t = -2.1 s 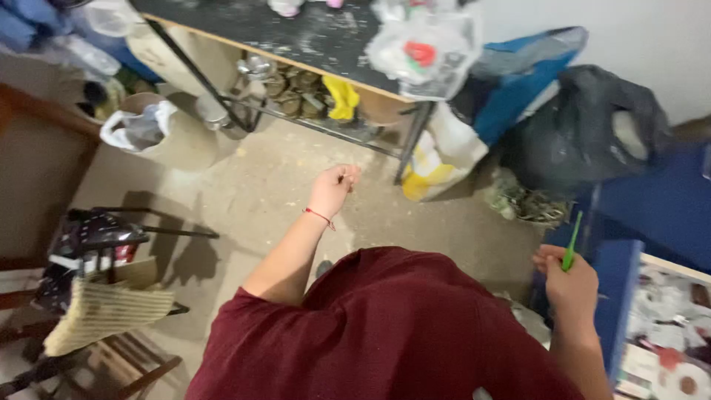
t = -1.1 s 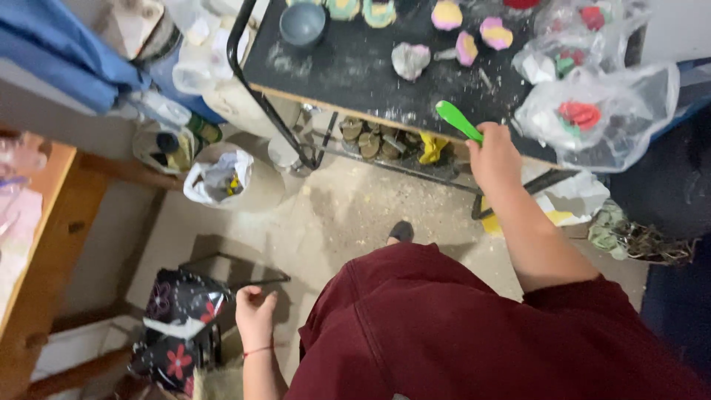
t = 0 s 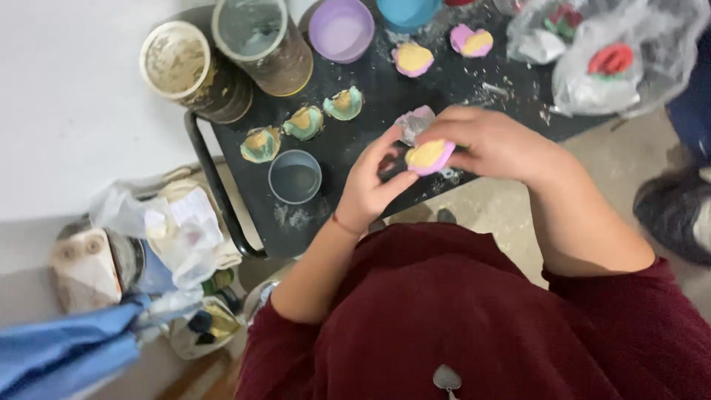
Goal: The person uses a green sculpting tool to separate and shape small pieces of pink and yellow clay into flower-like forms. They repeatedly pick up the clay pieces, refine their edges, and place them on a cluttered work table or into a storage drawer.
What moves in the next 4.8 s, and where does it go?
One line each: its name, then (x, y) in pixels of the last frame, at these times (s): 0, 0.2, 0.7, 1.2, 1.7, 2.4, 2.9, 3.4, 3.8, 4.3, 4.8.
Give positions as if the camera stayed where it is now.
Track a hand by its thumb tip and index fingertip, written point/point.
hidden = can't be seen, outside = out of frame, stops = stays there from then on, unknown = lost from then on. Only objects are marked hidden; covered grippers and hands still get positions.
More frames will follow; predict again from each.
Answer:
yellow plaster dental cast: (425, 154) (421, 151) (460, 162) (471, 159) (478, 171) (452, 164) (462, 162) (461, 165) (464, 163) (454, 159) hidden
pink dental impression mold: (434, 159) (430, 157) (469, 167) (478, 149) (485, 162) (457, 154) (463, 152) (469, 151) (470, 151) (462, 155) (441, 151)
metal impression tray: (446, 171) (447, 166) hidden hidden hidden (474, 146) hidden hidden hidden (478, 130) (450, 138)
left hand: (415, 174)/(396, 131) (427, 163)/(427, 144) (462, 173)/(463, 140) (478, 168)/(463, 125) (486, 178)/(478, 141) (455, 162)/(446, 136) (462, 164)/(449, 140) (474, 178)/(462, 140) (471, 174)/(465, 139) (462, 170)/(443, 124) (456, 161)/(437, 124)
right hand: (438, 165)/(420, 140) (445, 151)/(436, 113) (475, 174)/(470, 175) (486, 170)/(485, 152) (498, 163)/(485, 146) (502, 152)/(483, 143) (480, 161)/(466, 145) (481, 148)/(467, 150) (476, 152)/(465, 150) (480, 161)/(462, 144) (520, 106)/(518, 94)

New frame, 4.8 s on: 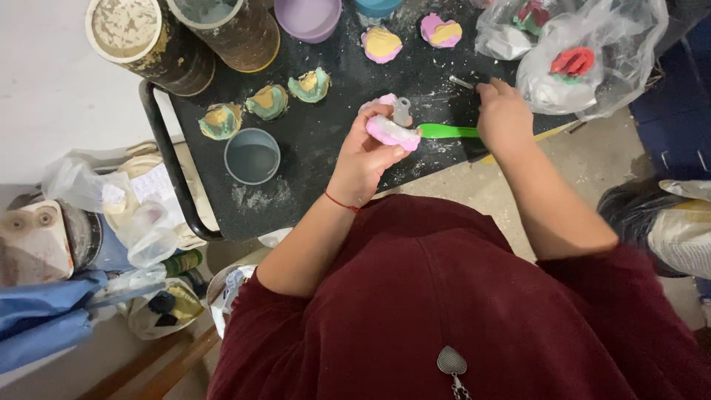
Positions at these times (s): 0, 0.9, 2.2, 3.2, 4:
pink dental impression mold: (391, 136) (377, 134) (383, 145) (372, 139) (372, 141)
metal impression tray: (398, 122) (376, 118) (387, 138) (378, 129) (381, 127)
thin metal carving knife: (475, 88) (436, 148) (428, 160) (401, 150) (400, 146)
left hand: (406, 147)/(390, 109) (373, 138)/(367, 111) (394, 151)/(377, 130) (389, 143)/(370, 125) (391, 142)/(373, 128)
right hand: (482, 100)/(481, 88) (441, 150)/(434, 137) (433, 153)/(426, 143) (412, 144)/(411, 136) (417, 143)/(419, 138)

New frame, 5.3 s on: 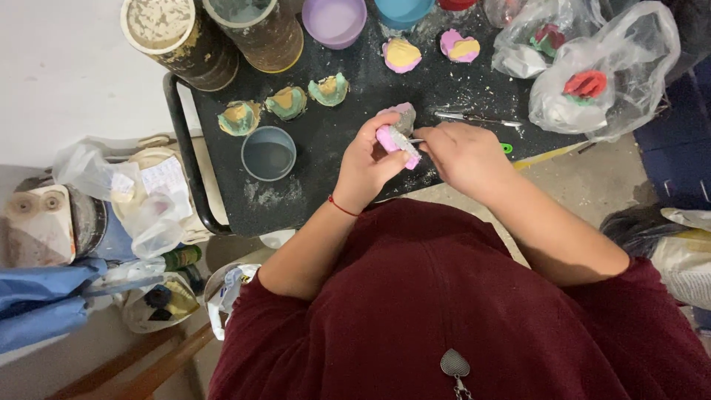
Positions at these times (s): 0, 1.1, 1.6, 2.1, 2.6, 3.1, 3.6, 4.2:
yellow plaster dental cast: hidden hidden (398, 128) (409, 130) (410, 138) (410, 146) (419, 153) (426, 163)
pink dental impression mold: (394, 146) (386, 141) (396, 144) (405, 146) (419, 132) (416, 134) (422, 135) (430, 142)
metal impression tray: (404, 142) (467, 104) (455, 115) stops
left hand: (407, 154)/(396, 118) (388, 148)/(387, 115) (383, 161)/(400, 105) (393, 164)/(414, 108) (412, 145)/(412, 102) (419, 147)/(409, 118) (420, 148)/(413, 123) (425, 158)/(425, 131)
right hand: (420, 144)/(419, 135) (480, 110)/(477, 105) (470, 113)/(461, 99) (471, 143)/(458, 144) (440, 150)/(437, 127) (424, 167)/(429, 135) (436, 155)/(430, 138) (456, 148)/(442, 146)

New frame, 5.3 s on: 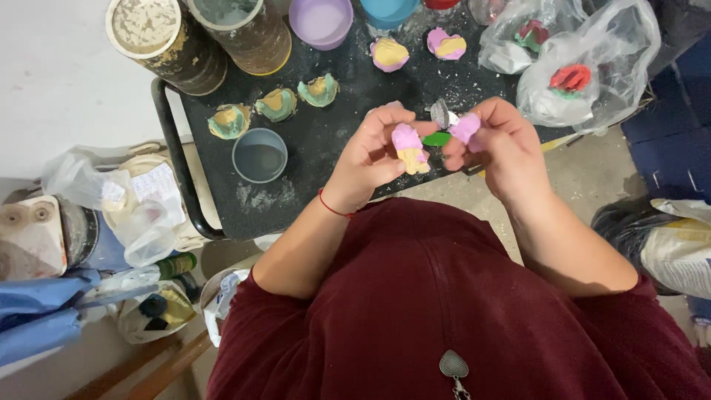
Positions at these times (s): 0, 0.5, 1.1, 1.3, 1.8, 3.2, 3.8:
yellow plaster dental cast: (413, 160) (408, 152) (412, 147) (411, 145) (398, 139) (461, 193) (522, 175)
pink dental impression mold: (464, 128) (441, 129) (446, 120) (447, 128) (475, 124) (526, 222) (610, 206)
left hand: (410, 168)/(415, 114) (420, 166)/(418, 117) (425, 168)/(416, 122) (422, 170)/(419, 121) (388, 137)/(406, 103) (463, 203)/(475, 180) (524, 174)/(522, 170)
right hand: (471, 134)/(465, 126) (416, 152)/(426, 107) (430, 125)/(422, 119) (436, 130)/(424, 111) (481, 121)/(462, 107) (495, 201)/(487, 205) (644, 192)/(612, 187)

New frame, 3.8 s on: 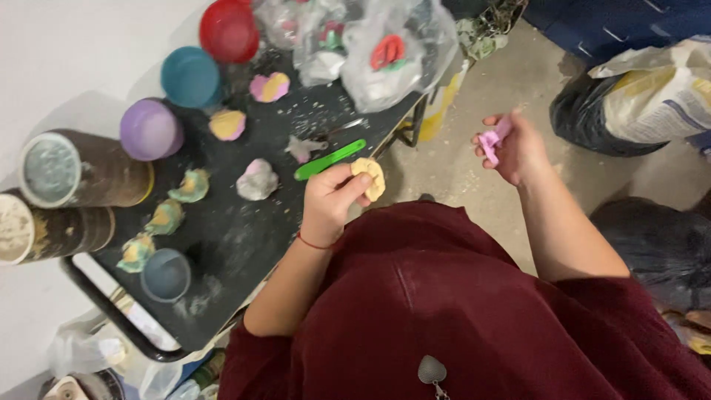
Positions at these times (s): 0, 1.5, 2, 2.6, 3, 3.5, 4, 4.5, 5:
yellow plaster dental cast: (369, 178) (621, 275) outside outside outside outside outside outside outside
left hand: (368, 177)/(368, 172) (588, 280)/(608, 238) outside outside outside outside outside outside outside
right hand: (511, 112)/(485, 121) (593, 297)/(630, 277) outside outside outside outside outside outside outside

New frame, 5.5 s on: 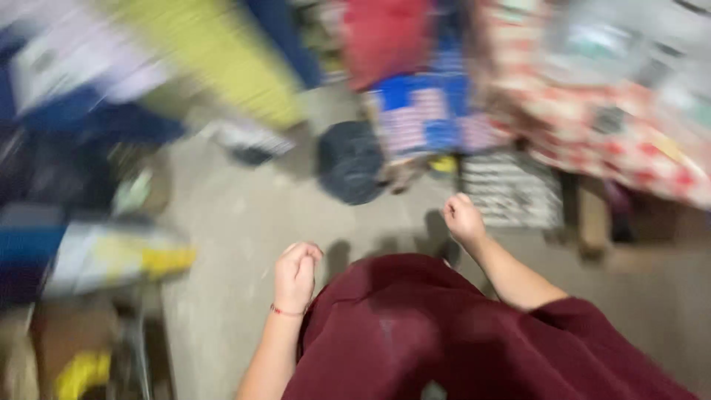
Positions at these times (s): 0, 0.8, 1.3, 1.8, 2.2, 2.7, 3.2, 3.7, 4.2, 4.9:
thin metal carving knife: outside outside outside outside outside outside outside outside (7, 218) outside
left hand: (307, 254)/(321, 261) outside outside outside outside outside outside outside outside outside
right hand: (444, 208)/(448, 211) (140, 268)/(159, 254) outside outside outside outside outside outside outside outside

